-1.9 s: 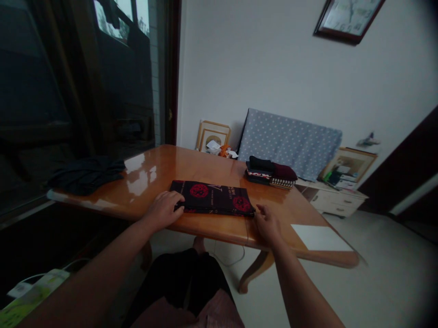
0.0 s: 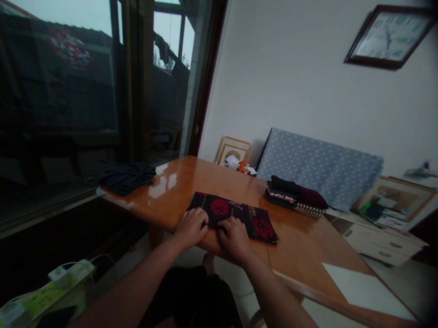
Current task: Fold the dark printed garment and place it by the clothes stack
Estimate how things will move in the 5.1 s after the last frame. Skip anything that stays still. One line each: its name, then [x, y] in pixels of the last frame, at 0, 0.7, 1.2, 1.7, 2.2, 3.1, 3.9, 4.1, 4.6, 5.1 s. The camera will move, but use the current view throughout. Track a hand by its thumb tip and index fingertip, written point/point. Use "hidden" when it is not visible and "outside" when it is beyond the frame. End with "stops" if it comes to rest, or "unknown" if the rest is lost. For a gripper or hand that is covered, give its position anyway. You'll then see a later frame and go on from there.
left hand: [204, 226]/[207, 224] [200, 223]/[205, 218] [198, 228]/[203, 227] [199, 227]/[203, 226] [198, 226]/[203, 227] [194, 198]/[201, 195] [194, 191]/[195, 193] [195, 190]/[199, 190] [206, 199]/[208, 195] [212, 206]/[208, 196]
right hand: [222, 231]/[218, 227] [225, 224]/[222, 224] [222, 222]/[220, 225] [201, 204]/[207, 196] [197, 206]/[206, 198] [196, 208]/[204, 199] [191, 212]/[197, 201] [191, 211]/[196, 201] [198, 208]/[200, 194] [219, 207]/[228, 200]

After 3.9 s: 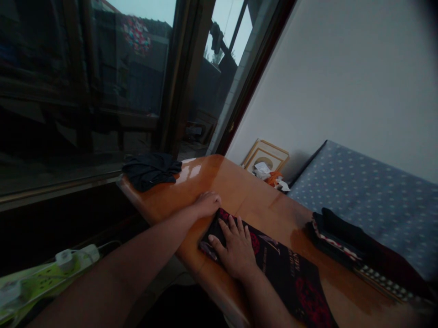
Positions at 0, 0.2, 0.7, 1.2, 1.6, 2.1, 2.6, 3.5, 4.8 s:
dark garment with red print: [266, 262] [266, 265] [268, 261] [265, 260] [266, 259] [259, 254] [262, 256] [266, 261] [261, 255]
left hand: [219, 204]/[220, 206] [222, 203]/[225, 204] [233, 223]/[235, 215] [240, 236]/[235, 216] [258, 239]/[254, 223] [260, 247]/[254, 226] unknown
right hand: [212, 238]/[221, 221] [212, 238]/[220, 221] [222, 237]/[227, 214] [249, 240]/[261, 230] [251, 240]/[261, 229] [271, 235]/[268, 234] unknown

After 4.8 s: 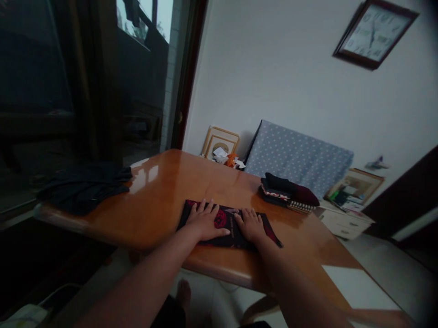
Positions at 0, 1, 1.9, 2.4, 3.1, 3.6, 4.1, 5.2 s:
dark garment with red print: [229, 225] [223, 224] [223, 224] [224, 224] [226, 225] [225, 225] [218, 224] [212, 227]
right hand: [236, 217]/[243, 209] [246, 214]/[256, 209] [256, 219]/[262, 215] [265, 228]/[270, 229] [265, 226]/[267, 224] [267, 223]/[262, 225] [249, 214]/[248, 215] [238, 214]/[234, 219]

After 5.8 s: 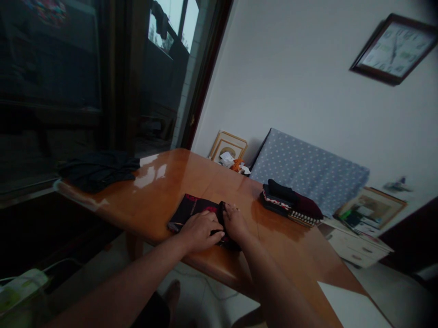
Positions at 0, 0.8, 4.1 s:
left hand: [223, 235]/[223, 234] [219, 227]/[219, 231] [212, 197]/[208, 197]
right hand: [225, 213]/[225, 205] [216, 217]/[222, 205] [244, 205]/[229, 206]

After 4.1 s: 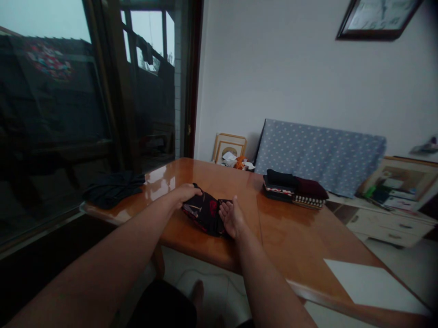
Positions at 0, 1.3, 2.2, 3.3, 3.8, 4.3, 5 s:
dark garment with red print: [207, 213] [232, 216] [233, 215] [234, 216] [226, 209] [228, 227] [226, 226]
left hand: [204, 196]/[202, 195] [235, 196]/[235, 203] [239, 220]/[235, 207] [242, 236]/[238, 210] [222, 214]/[223, 202] unknown
right hand: [237, 198]/[227, 201] [244, 207]/[239, 208] [240, 198]/[241, 200] [237, 209]/[239, 213] [253, 207]/[249, 210] [250, 219]/[248, 226] [242, 215]/[242, 212]

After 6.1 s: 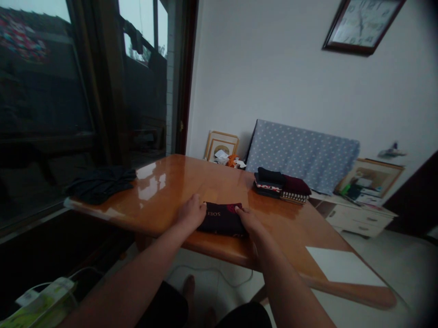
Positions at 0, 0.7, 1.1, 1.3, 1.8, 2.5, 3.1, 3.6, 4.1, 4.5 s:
left hand: [207, 204]/[206, 198] [224, 211]/[224, 204] [226, 214]/[225, 205] [230, 217]/[226, 203] [231, 220]/[230, 207] [232, 225]/[235, 209] [232, 231]/[232, 209] [232, 231]/[228, 208] [204, 218]/[198, 207] [223, 218]/[222, 202]
right hand: [236, 208]/[235, 212] [250, 217]/[248, 221] [244, 226]/[244, 227] [239, 229]/[243, 231] [238, 230]/[241, 236] [240, 221]/[238, 221] [236, 215]/[238, 207] unknown

